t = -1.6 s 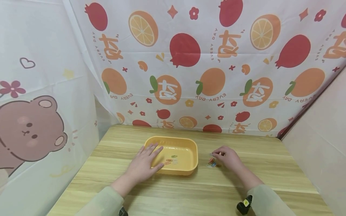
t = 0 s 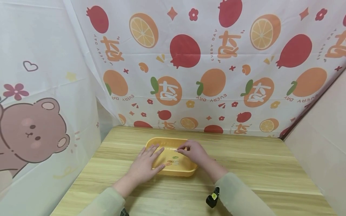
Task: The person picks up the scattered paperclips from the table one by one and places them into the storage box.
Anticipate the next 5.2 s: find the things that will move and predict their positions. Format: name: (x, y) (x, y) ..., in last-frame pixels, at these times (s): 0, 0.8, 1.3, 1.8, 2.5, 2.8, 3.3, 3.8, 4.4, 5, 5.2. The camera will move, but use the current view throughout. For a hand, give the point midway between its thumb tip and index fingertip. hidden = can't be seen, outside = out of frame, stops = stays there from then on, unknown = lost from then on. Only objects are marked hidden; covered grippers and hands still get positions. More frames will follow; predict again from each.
blue paperclip: (176, 151) (176, 158) stops
right hand: (168, 152) (169, 159) (170, 160) (170, 159) (167, 155) (168, 151) (182, 147) (199, 156) (208, 161) (204, 163) (203, 163)

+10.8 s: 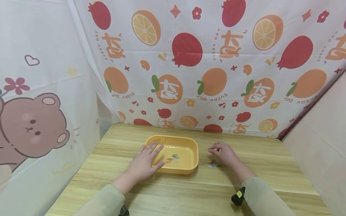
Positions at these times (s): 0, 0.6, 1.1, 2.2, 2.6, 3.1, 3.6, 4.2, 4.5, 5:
red paperclip: (208, 150) (193, 145) (177, 146) (169, 158) stops
right hand: (199, 152) (185, 146) (169, 148) (161, 158) (159, 159) (159, 156) (160, 150) (175, 144) (183, 145) (197, 154)

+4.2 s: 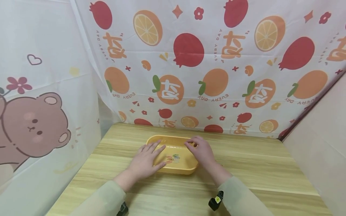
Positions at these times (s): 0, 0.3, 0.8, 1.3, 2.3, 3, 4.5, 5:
red paperclip: hidden hidden hidden (214, 161) (212, 162) (211, 162) (209, 155) (206, 151)
right hand: (176, 144) (184, 146) (198, 154) (209, 160) (204, 164) (202, 164) (202, 157) (199, 153)

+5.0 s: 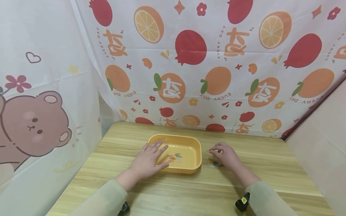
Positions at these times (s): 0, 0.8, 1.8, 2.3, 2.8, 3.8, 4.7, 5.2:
red paperclip: (208, 151) (190, 145) (174, 150) (172, 154) stops
right hand: (200, 153) (181, 145) (166, 152) (164, 155) (162, 156) (163, 151) (171, 144) (184, 145)

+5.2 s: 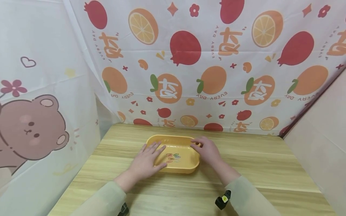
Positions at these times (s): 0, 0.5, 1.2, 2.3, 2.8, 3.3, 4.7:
orange paperclip: hidden hidden (218, 165) (220, 165) (220, 165) (219, 165) (215, 156)
right hand: (181, 144) (198, 152) (207, 160) (212, 166) (213, 167) (213, 167) (207, 158)

